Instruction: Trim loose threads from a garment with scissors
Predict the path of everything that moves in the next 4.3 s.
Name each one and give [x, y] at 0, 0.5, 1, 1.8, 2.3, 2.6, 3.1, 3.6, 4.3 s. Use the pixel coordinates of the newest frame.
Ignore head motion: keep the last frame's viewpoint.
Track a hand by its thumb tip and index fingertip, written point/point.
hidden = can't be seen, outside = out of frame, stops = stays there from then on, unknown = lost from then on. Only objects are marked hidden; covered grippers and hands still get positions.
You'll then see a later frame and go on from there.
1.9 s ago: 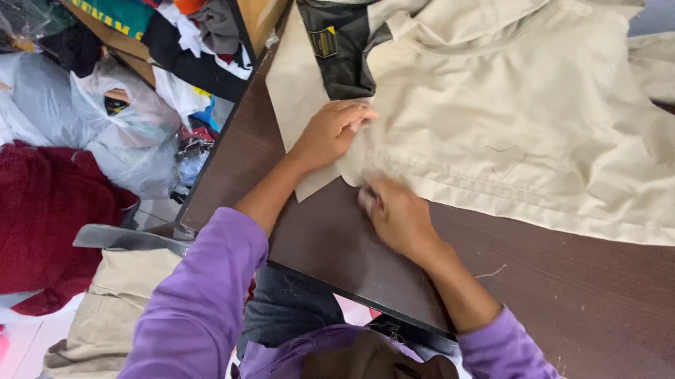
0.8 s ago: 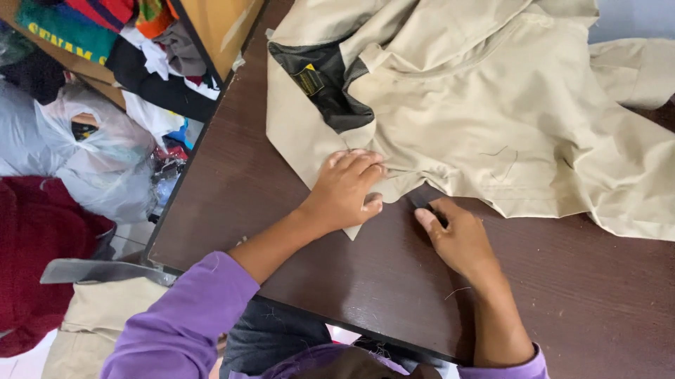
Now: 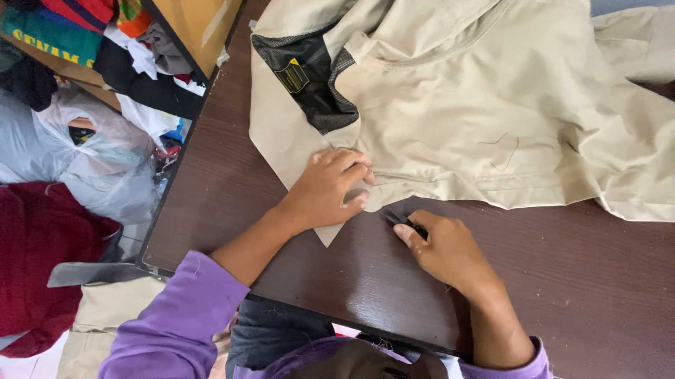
beige shirt: [469, 93] [467, 94] [463, 94] [461, 96] [463, 97] [467, 99] [503, 76] [546, 89] [515, 64]
black and red thread snips: [406, 223] [399, 220] [402, 219] [409, 201] [415, 210] [390, 204] [461, 178] [484, 186] [463, 170]
left hand: [366, 197]/[364, 181] [362, 212]/[367, 182] [362, 213]/[368, 182] [361, 210]/[369, 176] [347, 198]/[366, 165] [351, 233]/[368, 175] [396, 194]/[408, 171] [444, 161]/[453, 167] [439, 141]/[457, 141]
right hand: [403, 228]/[406, 228] [396, 225]/[402, 222] [399, 222]/[406, 221] [387, 210]/[398, 193] [390, 213]/[394, 208] [390, 215]/[389, 196] [446, 169]/[443, 162] [468, 169]/[485, 164] [446, 168]/[459, 167]

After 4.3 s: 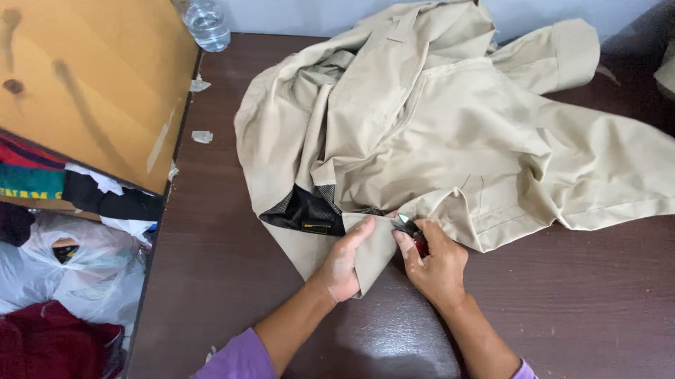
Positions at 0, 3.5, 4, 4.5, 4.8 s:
beige shirt: [427, 132] [432, 116] [454, 128] [417, 131] [431, 134]
black and red thread snips: [411, 232] [459, 217] [472, 223] [467, 218] [467, 217]
right hand: [395, 234]/[408, 229] [444, 209]/[453, 188] [467, 211]/[468, 193] [463, 208]/[449, 200] [461, 207]/[450, 199]

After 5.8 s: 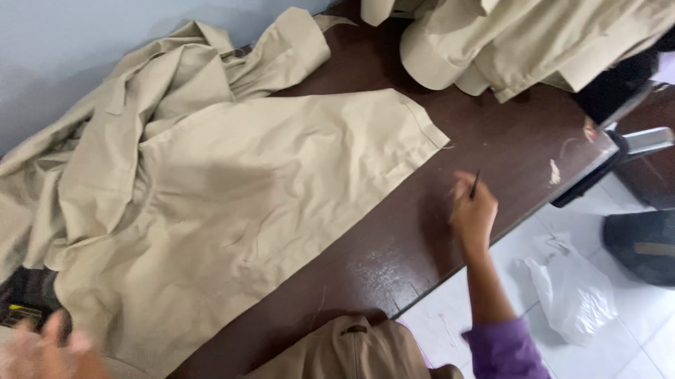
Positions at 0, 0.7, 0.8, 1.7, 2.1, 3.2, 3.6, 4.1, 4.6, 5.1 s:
beige shirt: [179, 189] [137, 190] [139, 187] [95, 220] [93, 223] [111, 218] [109, 221] [110, 222] [109, 223] [103, 226]
black and red thread snips: [474, 186] [388, 202] [391, 204] [316, 272] [318, 251] [319, 274] [317, 275] [315, 275] [323, 269] [322, 256]
left hand: [83, 330]/[70, 314] [104, 267]/[95, 241] [104, 268]/[96, 242] [292, 268]/[290, 249] [295, 273]/[296, 251] [295, 276]/[300, 268] [298, 277]/[303, 268] [299, 278]/[304, 270] [298, 279]/[303, 269] [293, 277]/[302, 273]
right hand: [457, 182]/[450, 174] [383, 203]/[386, 203] [382, 206]/[382, 202] [298, 274]/[305, 288] [292, 260]/[297, 252] [314, 282]/[316, 268] [312, 283]/[313, 268] [312, 283]/[313, 269] [314, 282]/[318, 264] [387, 305]/[381, 319]

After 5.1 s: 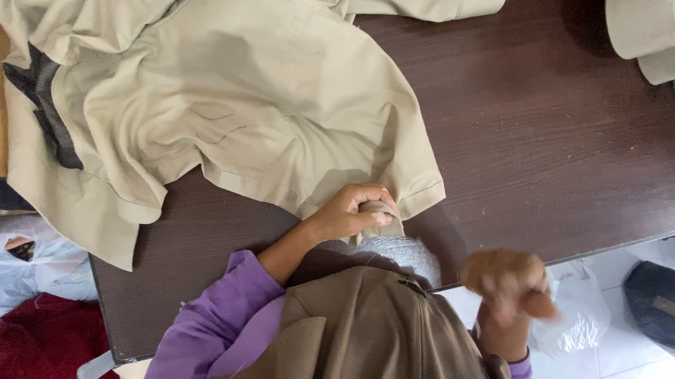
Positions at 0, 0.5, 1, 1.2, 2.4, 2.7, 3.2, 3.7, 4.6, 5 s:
beige shirt: [227, 82] [235, 81] [231, 83] [228, 82] [225, 105] [230, 115] [238, 113] [301, 117] [270, 105] [270, 105]
black and red thread snips: [420, 208] [415, 195] [412, 198] [416, 200] [447, 264] [452, 219] [447, 213] [580, 144] [331, 163] [334, 165]
left hand: [388, 220]/[398, 219] [382, 233]/[364, 234] [375, 226]/[374, 222] [377, 223]/[373, 221] [298, 180]/[308, 178] [228, 207]/[235, 186] [221, 206]/[225, 190] [237, 225]/[238, 209] [255, 228]/[243, 203] [254, 230]/[244, 202]
right hand: [521, 302]/[489, 306] [411, 201]/[412, 193] [402, 201]/[407, 187] [404, 201]/[407, 198] [456, 264]/[450, 243] [450, 221]/[460, 191] [446, 204]/[452, 185] [568, 150]/[564, 136] [341, 165]/[329, 159] [541, 220]/[533, 227]

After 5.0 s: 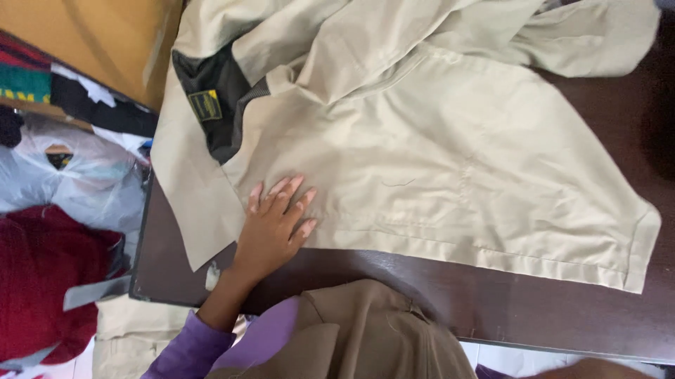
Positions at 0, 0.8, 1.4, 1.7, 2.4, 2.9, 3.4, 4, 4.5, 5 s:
beige shirt: [385, 121] [385, 121] [385, 121] [378, 96] [397, 125] [418, 135] [415, 127] [400, 122] [413, 54] [398, 74]
black and red thread snips: [402, 186] [407, 194] [532, 38] outside [564, 255] [510, 125] [578, 314] [495, 248] [496, 151] [469, 216]
left hand: [315, 219]/[313, 190] [351, 145]/[357, 131] [347, 148]/[353, 133] [344, 144]/[351, 133] [273, 113]/[266, 94] [387, 235]/[384, 176] [339, 118]/[332, 119] [395, 177]/[403, 164] [396, 114]/[397, 86] [405, 203]/[414, 197]
right hand: [584, 303]/[572, 307] [419, 199]/[417, 187] [497, 41]/[483, 69] outside [535, 238]/[519, 257] [498, 125]/[499, 121] [562, 295]/[571, 281] [490, 242]/[501, 225] [477, 148]/[488, 132] [458, 228]/[470, 195]

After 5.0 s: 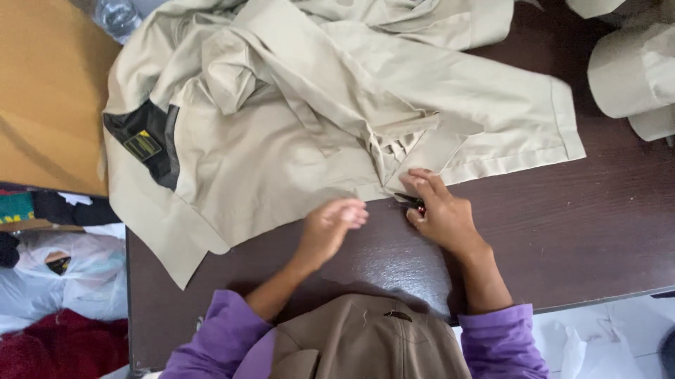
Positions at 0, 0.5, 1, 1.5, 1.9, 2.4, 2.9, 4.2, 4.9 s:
beige shirt: [316, 100] [311, 110] [307, 133] [309, 143] [302, 148] [306, 147] [306, 147] [307, 154] [305, 156]
black and red thread snips: [411, 202] [403, 213] [404, 275] [376, 253] [357, 260] [377, 270] [643, 346] [344, 253] [342, 257]
left hand: [349, 208]/[358, 200] [362, 195]/[368, 190] [387, 242]/[390, 242] [345, 262]/[355, 271] [343, 264]/[349, 274] [353, 273]/[360, 284] [334, 238]/[340, 245] [342, 237]/[336, 256] [342, 240]/[336, 257]
right hand: [406, 216]/[406, 183] [399, 201]/[396, 194] [396, 267]/[385, 259] [378, 260]/[375, 237] [377, 253]/[353, 240] [358, 274]/[356, 262] [607, 324]/[635, 323] [380, 264]/[345, 246] [361, 262]/[341, 245]

